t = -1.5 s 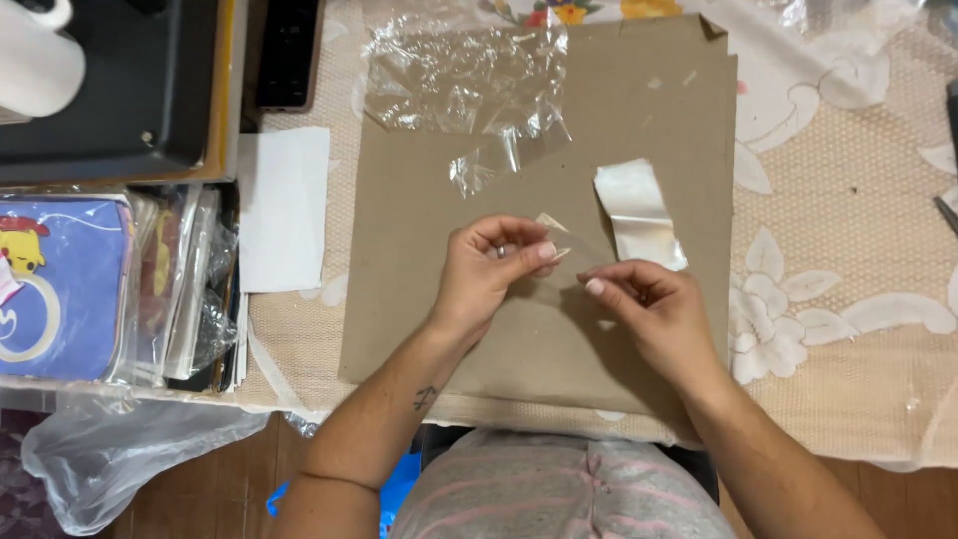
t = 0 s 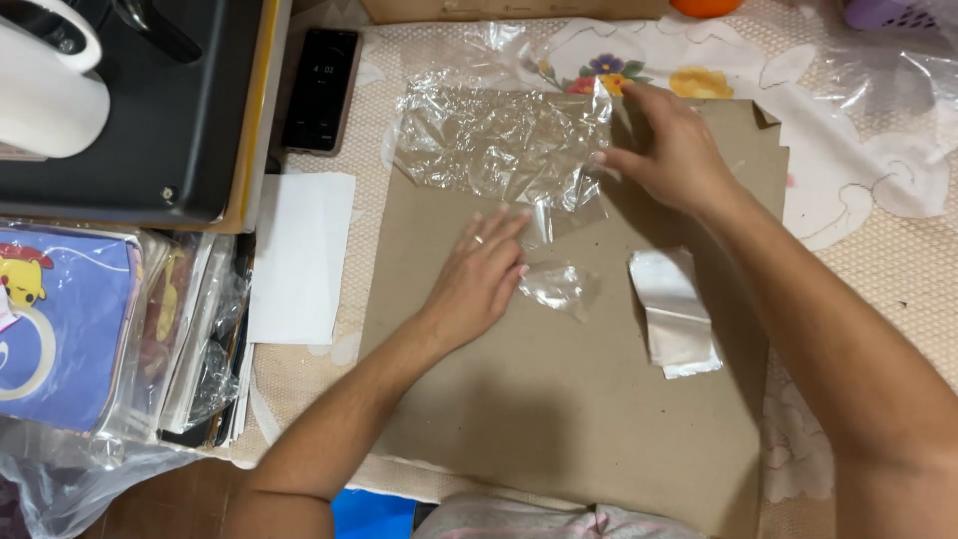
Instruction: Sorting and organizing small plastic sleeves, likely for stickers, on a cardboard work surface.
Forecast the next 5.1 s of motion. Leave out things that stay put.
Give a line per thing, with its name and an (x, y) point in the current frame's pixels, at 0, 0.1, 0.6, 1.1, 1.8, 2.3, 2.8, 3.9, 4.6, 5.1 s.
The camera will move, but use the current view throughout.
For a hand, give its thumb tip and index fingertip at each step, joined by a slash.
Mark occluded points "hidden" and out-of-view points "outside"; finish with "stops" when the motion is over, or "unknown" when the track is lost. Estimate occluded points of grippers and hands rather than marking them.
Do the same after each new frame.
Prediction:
large crinkled clear plastic sheet: (501, 142) (501, 139) (512, 54) (498, 59) (418, 169) stops
small clear plastic sleeve: (558, 287) (558, 287) (558, 287) (521, 234) (508, 239) (479, 240) (574, 328) (600, 340) (578, 289) (662, 355)
small clear plastic sleeve: (569, 216) (569, 216) (569, 216) (569, 216) (556, 276) (543, 341) (589, 348) (607, 328) (616, 299) (664, 359)
left hand: (522, 267)/(513, 273) (521, 270)/(516, 275) (517, 268)/(513, 274) (487, 231)/(482, 237) (457, 225)/(466, 231) (450, 249)/(444, 249) (566, 340)/(542, 295) (589, 333)/(592, 314) (538, 285)/(535, 272) (601, 306)/(595, 274)
right hand: (598, 155)/(624, 81) (581, 143)/(607, 66) outside/(630, 4) outside (551, 225)/(548, 164) (558, 323)/(554, 315) (589, 320)/(610, 296) (626, 396)/(587, 278) (654, 301)/(638, 291) (677, 302)/(679, 294)

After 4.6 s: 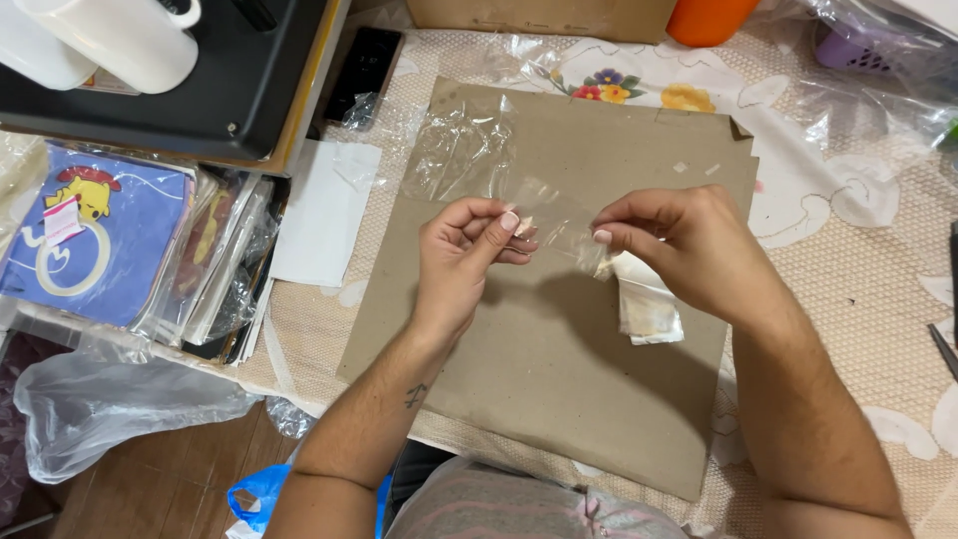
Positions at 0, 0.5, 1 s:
small clear plastic sleeve: (542, 217) (608, 286) (601, 255)
small clear plastic sleeve: (576, 240) (613, 298) (610, 265)
left hand: (512, 215)/(512, 209) (556, 227)/(557, 207) (574, 259)/(577, 199)
right hand: (604, 237)/(592, 229) (623, 241)/(627, 239) (622, 248)/(647, 255)

